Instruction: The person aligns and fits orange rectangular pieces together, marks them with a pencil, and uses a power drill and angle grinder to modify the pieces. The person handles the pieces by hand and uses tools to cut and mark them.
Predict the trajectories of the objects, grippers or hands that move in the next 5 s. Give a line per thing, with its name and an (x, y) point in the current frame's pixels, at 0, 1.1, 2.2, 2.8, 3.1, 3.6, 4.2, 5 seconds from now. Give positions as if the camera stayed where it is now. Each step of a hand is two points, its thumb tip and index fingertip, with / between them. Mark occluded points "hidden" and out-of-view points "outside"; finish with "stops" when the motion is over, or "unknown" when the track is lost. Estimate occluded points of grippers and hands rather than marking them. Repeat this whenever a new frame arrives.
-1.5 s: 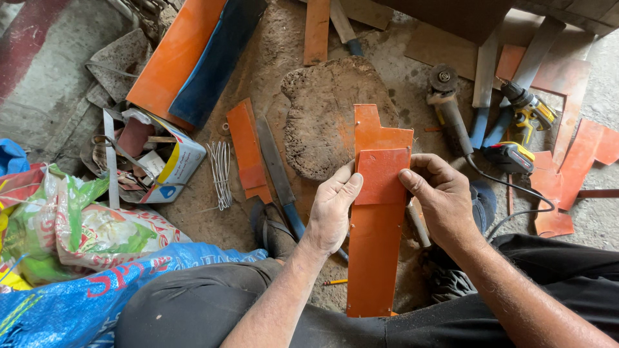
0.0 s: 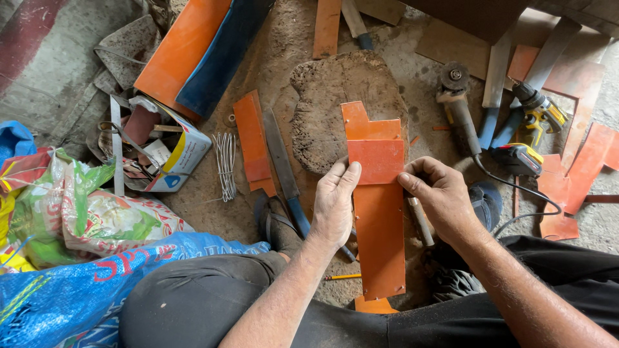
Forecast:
long notched orange plastic sheath: (378, 205) (375, 204) (363, 215) (360, 211) (360, 212) (356, 210) (357, 207) (362, 214)
small red-orange rectangular piece: (376, 161) (376, 159) (390, 184) (392, 180) (389, 183) (385, 177) (380, 171) (392, 164)
left hand: (354, 165)/(367, 153) (363, 170)/(365, 152) (377, 188)/(376, 154) (375, 190)/(379, 157) (373, 191)/(378, 159) (372, 183)/(371, 151) (366, 176)/(364, 145) (369, 181)/(359, 151)
right hand: (402, 177)/(402, 178) (399, 179)/(401, 175) (407, 178)/(402, 163) (413, 170)/(411, 165) (449, 152)/(418, 161) (411, 194)/(405, 164) (407, 195)/(403, 157) (411, 175)/(417, 157)

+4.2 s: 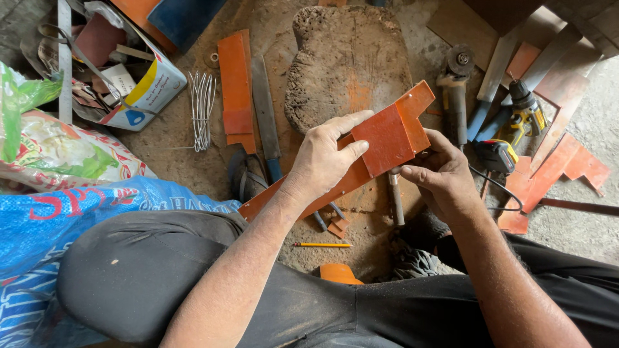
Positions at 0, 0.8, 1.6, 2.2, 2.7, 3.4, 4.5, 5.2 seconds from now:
long notched orange plastic sheath: (350, 176) (351, 185) (373, 173) (382, 176) (381, 177) (373, 172) stops
small red-orange rectangular piece: (383, 141) (391, 138) (392, 140) (398, 134) (385, 137) (378, 129) stops
left hand: (367, 144)/(370, 110) (366, 151)/(360, 117) (368, 140)/(371, 129) (372, 142)/(375, 129) (359, 132)/(370, 120) (343, 124)/(361, 126) (346, 122)/(364, 117) (365, 129)/(373, 117)
right hand: (406, 170)/(406, 131) (409, 152)/(417, 134) (406, 153)/(409, 132) (423, 141)/(418, 135) (413, 141)/(410, 134) (406, 143)/(397, 140) stops

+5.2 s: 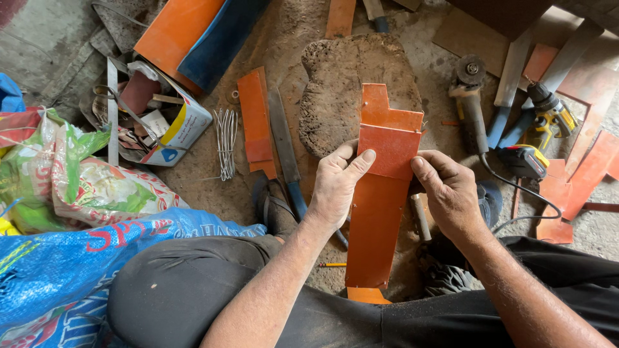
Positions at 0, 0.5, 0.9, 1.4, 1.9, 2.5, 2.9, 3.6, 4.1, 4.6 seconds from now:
left hand: (369, 152)/(378, 139) (368, 153)/(376, 140) (370, 154)/(379, 146) (354, 147)/(372, 142) (357, 150)/(370, 145) (359, 152)/(371, 145) (368, 153)/(381, 146) (381, 157)/(383, 147) (380, 151)/(384, 145) (380, 156)/(384, 152)
right hand: (416, 162)/(406, 160) (422, 162)/(400, 162) (408, 167)/(401, 156) (412, 165)/(407, 153) (413, 167)/(408, 155) (415, 168)/(409, 156) (416, 170)/(411, 158) (410, 175)/(405, 161) (410, 171)/(405, 159) (406, 175)/(398, 164)

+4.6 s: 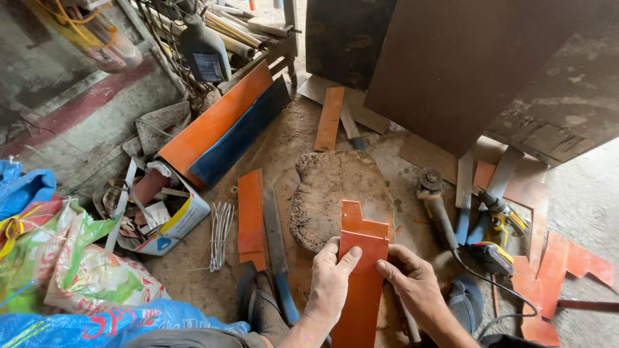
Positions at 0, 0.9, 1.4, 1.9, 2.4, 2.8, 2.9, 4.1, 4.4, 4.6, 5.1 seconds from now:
long notched orange plastic sheath: (362, 286) (364, 289) (362, 284) (364, 286) (374, 293) (370, 289) (370, 289) (361, 283) stops
small red-orange rectangular piece: (364, 253) (364, 263) (362, 260) (361, 259) (358, 265) hidden hidden (358, 259) stops
left hand: (357, 247)/(360, 243) (368, 256)/(366, 246) (366, 258)/(366, 247) (361, 260)/(361, 247) (352, 263)/(357, 252) (338, 280)/(354, 272) (336, 279)/(353, 271) (358, 259)/(356, 245) (358, 258)/(355, 245) stops
right hand: (381, 264)/(374, 254) (382, 271)/(379, 257) (381, 272)/(377, 257) (381, 277)/(379, 260) (373, 293)/(378, 268) (370, 329)/(364, 302) (373, 334)/(362, 305) (376, 279)/(377, 261) stops

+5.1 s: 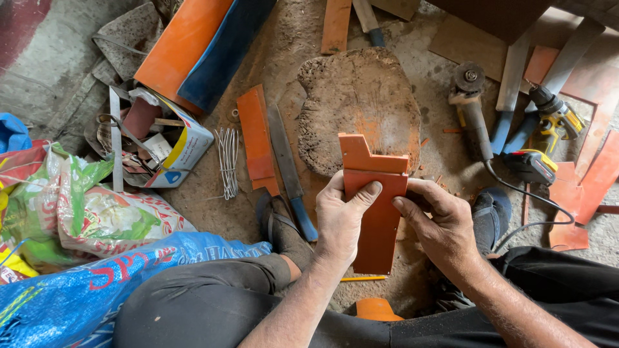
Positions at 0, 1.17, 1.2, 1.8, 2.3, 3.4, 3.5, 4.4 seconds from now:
small red-orange rectangular piece: (375, 189) (375, 187) (374, 187) (375, 184) (376, 183) (390, 182) (395, 180) (393, 178)
left hand: (376, 183)/(374, 172) (375, 180)/(373, 174) (375, 180)/(373, 175) (374, 179)/(372, 174) (375, 178)/(373, 174) (381, 177)/(382, 174) (376, 176)/(383, 168) (368, 172)/(379, 165)
right hand: (397, 203)/(398, 184) (398, 197)/(395, 183) (398, 197)/(395, 183) (400, 195)/(396, 184) (400, 196)/(396, 186) (409, 191)/(402, 179) stops

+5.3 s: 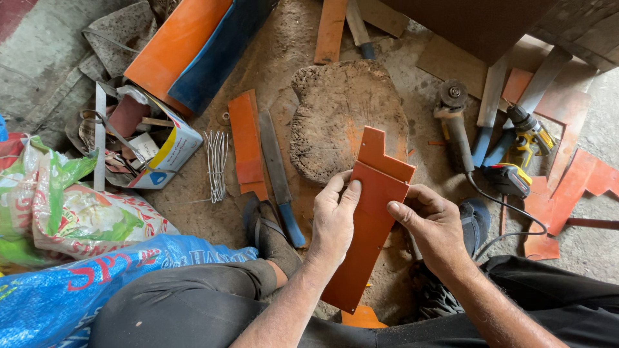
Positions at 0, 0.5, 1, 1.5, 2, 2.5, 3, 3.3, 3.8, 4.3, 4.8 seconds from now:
long notched orange plastic sheath: (368, 224) (367, 225) (363, 229) (364, 223) (372, 221) (372, 222) (371, 220) (364, 222) (316, 196) (315, 199) (354, 215)
small red-orange rectangular piece: (378, 189) (378, 188) (378, 193) (379, 188) (393, 186) (391, 186) (388, 187) (374, 186) (287, 156) (293, 157) (367, 186)
left hand: (355, 180)/(364, 174) (356, 178)/(365, 173) (357, 180)/(367, 174) (358, 179)/(363, 167) (361, 187)/(376, 175) (357, 188)/(369, 177) (364, 190)/(373, 177) (362, 189)/(365, 178) (280, 163)/(281, 158) (285, 164)/(286, 156) (357, 183)/(352, 165)
right hand: (395, 207)/(392, 193) (393, 209)/(390, 194) (386, 218)/(386, 204) (390, 211)/(388, 195) (413, 195)/(404, 181) (412, 194)/(402, 181) (405, 195)/(397, 184) (398, 198)/(392, 187) (393, 200)/(389, 196) (398, 201)/(394, 199) (407, 198)/(408, 173)

